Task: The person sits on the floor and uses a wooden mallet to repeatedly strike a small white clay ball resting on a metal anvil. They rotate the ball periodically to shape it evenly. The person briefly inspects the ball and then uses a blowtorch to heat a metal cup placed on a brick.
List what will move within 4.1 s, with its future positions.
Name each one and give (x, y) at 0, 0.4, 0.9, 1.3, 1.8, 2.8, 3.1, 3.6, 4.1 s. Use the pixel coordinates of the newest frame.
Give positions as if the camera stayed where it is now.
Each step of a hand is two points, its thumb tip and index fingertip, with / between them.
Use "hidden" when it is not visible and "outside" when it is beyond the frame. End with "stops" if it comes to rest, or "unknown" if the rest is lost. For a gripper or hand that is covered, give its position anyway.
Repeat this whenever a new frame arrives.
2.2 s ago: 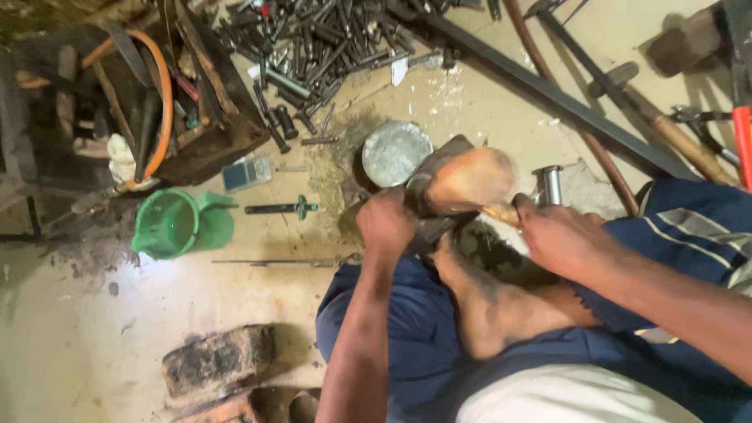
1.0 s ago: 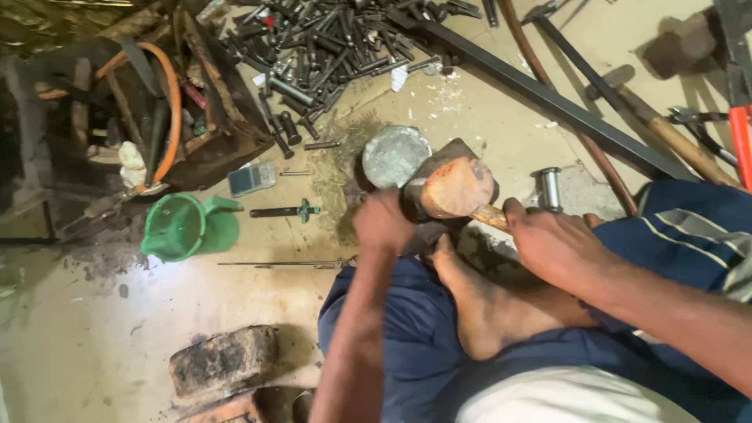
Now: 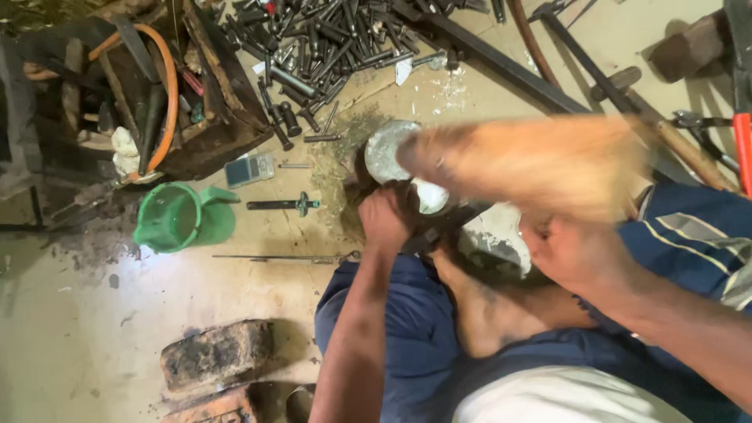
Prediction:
wooden mallet: (529, 165) (481, 193) (533, 150) (523, 175) (484, 187) (495, 143) (491, 159) (534, 152) (513, 146)
small silvery-white domed disc: (430, 195) (434, 197) (439, 200) (439, 202) (438, 201) (436, 198) (441, 210) (442, 208) (437, 199)
left hand: (414, 191)/(408, 197) (415, 185)/(416, 175) (426, 194)/(412, 188) (419, 196)/(416, 197) (418, 208)/(414, 196) (424, 218)/(409, 212) (420, 211)/(407, 205) (428, 191)/(418, 195) (387, 202)/(371, 174)
right hand: (522, 223)/(544, 228) (532, 245)/(532, 222) (547, 228)/(559, 188) (535, 231)/(537, 221) (547, 232)/(541, 218) (531, 224)/(544, 207) (546, 225)/(551, 200) (555, 218)/(577, 196) (525, 221)/(541, 228)

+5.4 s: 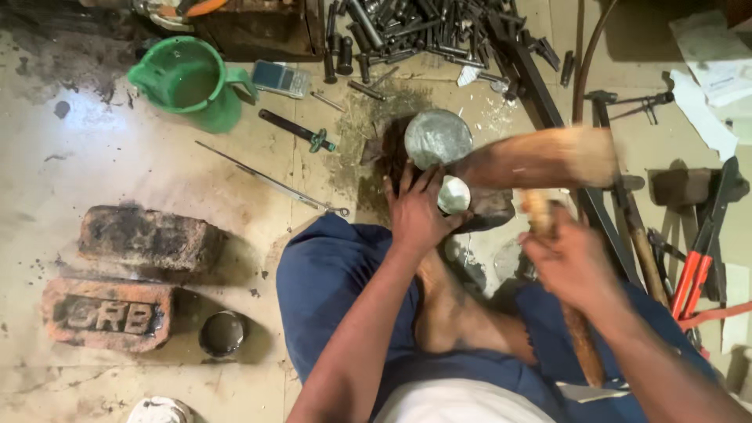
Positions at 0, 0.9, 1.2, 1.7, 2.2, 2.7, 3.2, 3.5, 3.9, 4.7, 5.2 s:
wooden mallet: (536, 165) (596, 142) (510, 174) (505, 178) (522, 166) (542, 162) (561, 166) (522, 179) (506, 190) (580, 147) (547, 157)
small silvery-white domed disc: (452, 195) (452, 183) (454, 183) (456, 183) (459, 184) (463, 185) (472, 191) (458, 213) (463, 208) (474, 196) (469, 192)
left hand: (469, 213)/(443, 160) (466, 215)/(439, 168) (465, 208)/(439, 155) (463, 210)/(441, 149) (467, 210)/(443, 162) (467, 212)/(445, 172) (476, 218)/(461, 170) (464, 222)/(464, 175) (474, 224)/(456, 163) (474, 218)/(461, 171) (475, 210)/(459, 169)
right hand: (525, 230)/(537, 205) (550, 226)/(566, 210) (520, 237)/(534, 222) (524, 241)/(531, 239) (533, 243)/(538, 237) (535, 240)/(543, 242) (548, 240)/(557, 230) (549, 243)/(556, 221) (537, 244)/(534, 226) (562, 228)/(576, 210) (559, 232)/(571, 212)

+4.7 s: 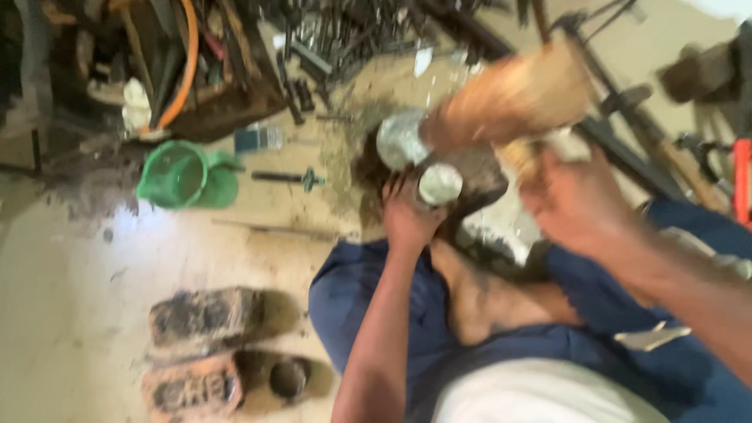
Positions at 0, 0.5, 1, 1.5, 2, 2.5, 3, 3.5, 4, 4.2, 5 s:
wooden mallet: (511, 103) (486, 124) (496, 120) (469, 147) (460, 150) (455, 141) (458, 145) (459, 143) (461, 141) (534, 118) (460, 142)
small silvery-white domed disc: (441, 184) (437, 181) (431, 189) (435, 195) (423, 192) (418, 180) (423, 188) (420, 186) (428, 185) stops
left hand: (450, 205)/(418, 166) (451, 196)/(421, 162) (453, 196)/(414, 165) (450, 202)/(420, 164) (451, 210)/(417, 173) (451, 202)/(418, 205) (451, 203)/(422, 171) (451, 198)/(419, 161) (455, 207)/(416, 171) (449, 200)/(399, 168) (448, 203)/(414, 167)
right hand: (523, 191)/(536, 165) (527, 193)/(534, 168) (525, 198)/(535, 156) (517, 205)/(519, 177) (511, 217)/(507, 189) (509, 216)/(513, 207) (515, 214)/(515, 202) (517, 213)/(516, 196) (517, 220)/(520, 200) (519, 213)/(533, 203) (510, 209)/(514, 183)

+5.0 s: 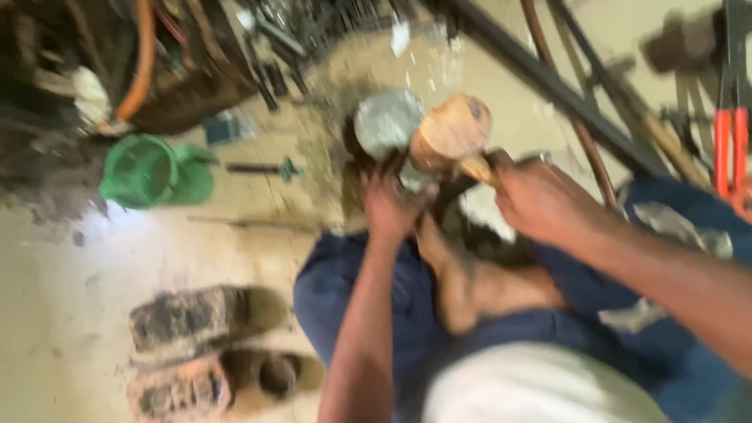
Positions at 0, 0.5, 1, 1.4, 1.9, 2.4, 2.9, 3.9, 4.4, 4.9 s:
wooden mallet: (451, 134) (449, 136) (449, 135) (460, 159) (458, 149) (454, 159) (452, 158) (446, 141) (452, 138) (497, 113)
small silvery-white domed disc: (417, 177) (415, 179) (414, 179) (420, 201) (417, 194) hidden hidden hidden (425, 182) (425, 178)
left hand: (439, 197)/(404, 160) (444, 198)/(409, 165) (438, 189)/(408, 175) (453, 201)/(414, 153) (445, 198)/(406, 159) (444, 205)/(428, 184) (448, 201)/(407, 163) (445, 194)/(392, 159) (452, 200)/(391, 160) (440, 204)/(411, 172)
right hand: (504, 203)/(507, 175) (505, 205)/(508, 191) (502, 208)/(506, 193) (507, 201)/(503, 188) (499, 208)/(498, 184) (504, 216)/(498, 208) (504, 216)/(501, 209) (507, 212)/(508, 205) (501, 209)/(497, 181) (518, 211)/(522, 190)

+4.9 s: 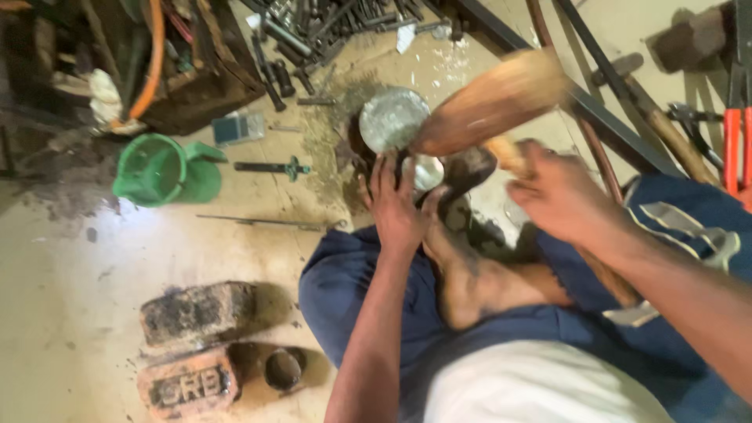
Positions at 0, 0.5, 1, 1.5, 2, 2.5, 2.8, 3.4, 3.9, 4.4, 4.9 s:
wooden mallet: (493, 106) (507, 283) (502, 286) (527, 208) (508, 103) (531, 29) (446, 140) (480, 76) (525, 43) (496, 85) (562, 40)
small silvery-white domed disc: (425, 172) (416, 191) (423, 180) (406, 164) (406, 166) (417, 178) (415, 178) (410, 176) (410, 176) (410, 176) (416, 173)
left hand: (440, 197)/(411, 166) (392, 188)/(407, 194) (404, 178)/(408, 176) (420, 183)/(379, 162) (393, 189)/(370, 149) (394, 186)/(400, 169) (380, 180)/(352, 151) (381, 180)/(376, 159) (380, 186)/(374, 162) (380, 190)/(370, 163) (402, 178)/(364, 146)
right hand: (516, 203)/(520, 182) (567, 345)/(553, 333) (546, 339)/(537, 326) (537, 276)/(540, 273) (489, 175)/(503, 177) (527, 138)/(534, 109) (487, 191)/(489, 167) (505, 160)/(515, 144) (520, 140)/(537, 118) (501, 174)/(508, 158) (546, 149)/(555, 122)

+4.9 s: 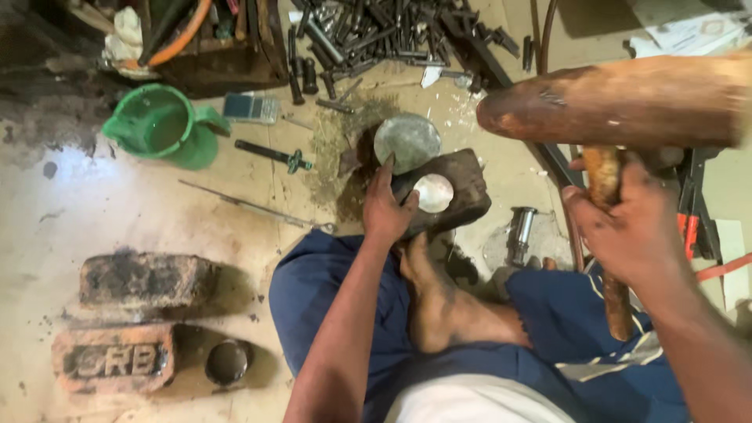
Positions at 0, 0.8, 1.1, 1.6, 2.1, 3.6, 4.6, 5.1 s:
wooden mallet: (611, 112) (469, 180) (521, 150) (470, 190) (469, 185) (518, 177) (466, 170) (512, 160)
left hand: (416, 195)/(390, 156) (394, 202)/(396, 159) (401, 205)/(397, 161) (399, 191)/(396, 156) (397, 193)/(393, 155) (457, 210)/(432, 198) (405, 214)/(397, 177) (404, 215)/(395, 173)
right hand: (576, 195)/(586, 175) (498, 223)/(500, 212) (516, 218)/(526, 227) (488, 239)/(500, 227) (483, 237)/(492, 216) (521, 238)/(536, 220) (509, 213)/(508, 203) (521, 231)/(531, 216)

